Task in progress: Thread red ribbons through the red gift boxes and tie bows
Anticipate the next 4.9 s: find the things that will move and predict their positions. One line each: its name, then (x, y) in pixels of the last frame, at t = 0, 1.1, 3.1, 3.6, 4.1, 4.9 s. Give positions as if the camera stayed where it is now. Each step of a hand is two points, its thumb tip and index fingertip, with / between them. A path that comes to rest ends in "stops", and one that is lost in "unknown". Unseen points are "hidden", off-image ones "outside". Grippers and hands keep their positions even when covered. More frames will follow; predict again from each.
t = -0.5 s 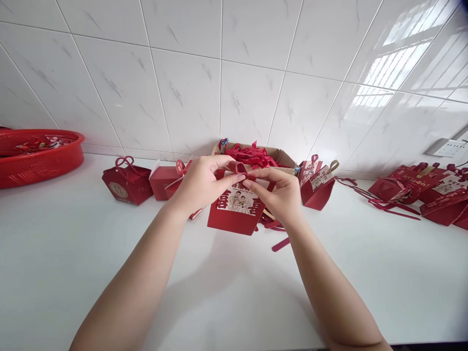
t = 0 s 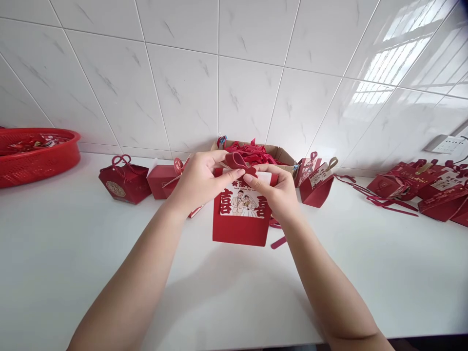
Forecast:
red gift box with wedding couple picture: (242, 210) (240, 216) (323, 189) (325, 187) (322, 185) (318, 183)
red gift box with double-happiness label: (195, 208) (195, 208) (195, 208) (190, 196) (195, 196) (232, 216)
left hand: (248, 171)/(247, 167) (249, 165)/(241, 168) (224, 153)/(221, 145) (201, 173)/(186, 166) (206, 195)/(193, 182) (237, 224)/(240, 195)
right hand: (245, 176)/(249, 174) (238, 185)/(241, 182) (318, 188)/(324, 187) (313, 173)/(327, 164) (310, 162)/(313, 155) (259, 173)/(254, 161)

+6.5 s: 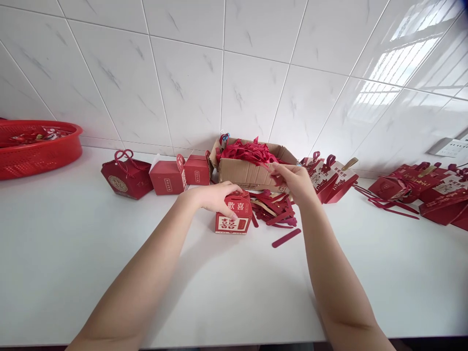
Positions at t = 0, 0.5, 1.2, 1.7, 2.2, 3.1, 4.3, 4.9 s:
narrow dark red ribbon: (275, 174) (288, 149) (322, 144) (314, 155) (288, 173) (272, 172) (255, 167) (250, 162)
left hand: (238, 221)/(242, 193) (238, 221)/(243, 195) (238, 220)/(242, 193) (237, 219)/(242, 192) (251, 209)/(244, 191) (238, 173)/(232, 177) unknown
right hand: (272, 164)/(271, 175) (325, 150)/(309, 147) (382, 155)/(394, 135) (373, 151)/(371, 131) (312, 155)/(307, 148) (304, 163)/(303, 155) (294, 170)/(294, 167) (296, 168)/(296, 164)

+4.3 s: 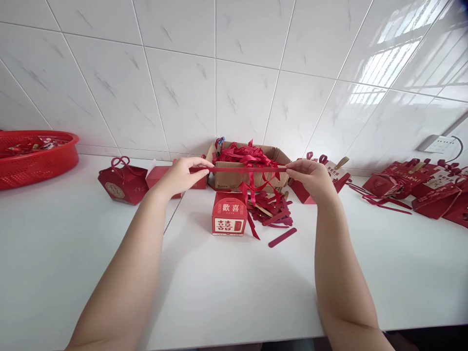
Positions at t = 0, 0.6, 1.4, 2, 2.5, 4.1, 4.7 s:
narrow dark red ribbon: (249, 170) (244, 165) (241, 164) (241, 164) (241, 164) (328, 145) hidden
right hand: (285, 171)/(285, 169) (288, 169)/(289, 166) (288, 167)/(291, 164) (290, 168)/(291, 165) (290, 167)/(291, 163) (313, 171)/(313, 168) (263, 188)/(253, 182)

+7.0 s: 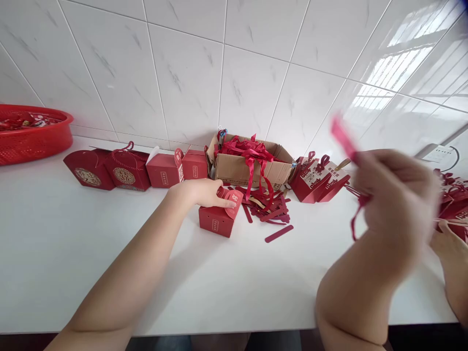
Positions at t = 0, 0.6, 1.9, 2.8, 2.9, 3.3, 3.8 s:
wide red satin ribbon: hidden (279, 232) (276, 231) (273, 231) (272, 231) stops
left hand: (238, 204)/(219, 196) (232, 213)/(227, 185) (229, 214)/(227, 186) (230, 211)/(229, 188) (231, 207)/(230, 189) (230, 193)/(234, 196) (233, 197)/(234, 195)

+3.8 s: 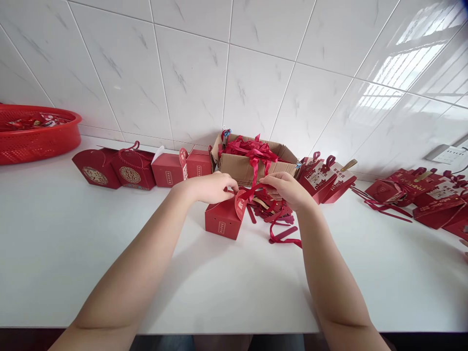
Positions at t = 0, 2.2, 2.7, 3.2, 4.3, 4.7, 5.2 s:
right hand: (259, 180)/(276, 186) (261, 205)/(261, 210) (260, 203)/(259, 208) (259, 200)/(259, 205) (251, 205)/(254, 211) (253, 201)/(256, 209) (252, 199)/(255, 206)

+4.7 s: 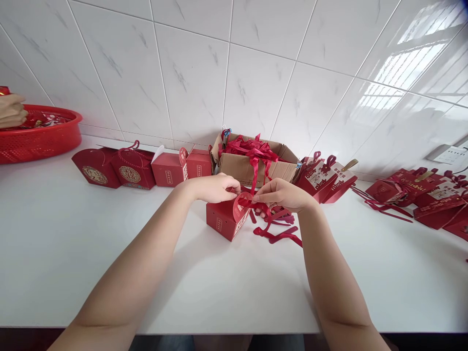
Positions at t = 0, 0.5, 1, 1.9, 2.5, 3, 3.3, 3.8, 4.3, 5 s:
red gift box with double-happiness label: (228, 215) (228, 216) (228, 213) (232, 215) (233, 216) (234, 216) (234, 216) (241, 230) (242, 233) (244, 222)
wide red satin ribbon: (266, 230) (266, 228) (252, 213) (254, 210) (254, 213) (255, 214) (253, 211) (248, 220) (253, 243) (256, 196)
left hand: (240, 200)/(239, 199) (238, 193)/(235, 196) (244, 160)/(243, 165) (224, 190)/(228, 181) (225, 189)/(230, 182) (228, 187)/(233, 182) (234, 164)/(235, 156) (234, 146)/(231, 138) (242, 192)/(229, 192) (226, 216)/(220, 212)
right hand: (253, 201)/(256, 208) (253, 199)/(255, 206) (249, 178)/(247, 185) (239, 187)/(244, 195) (238, 193)/(244, 200) (235, 192)/(241, 199) (237, 181)/(235, 180) (235, 193)/(241, 200) (255, 175)/(258, 184) (289, 154)/(284, 167)

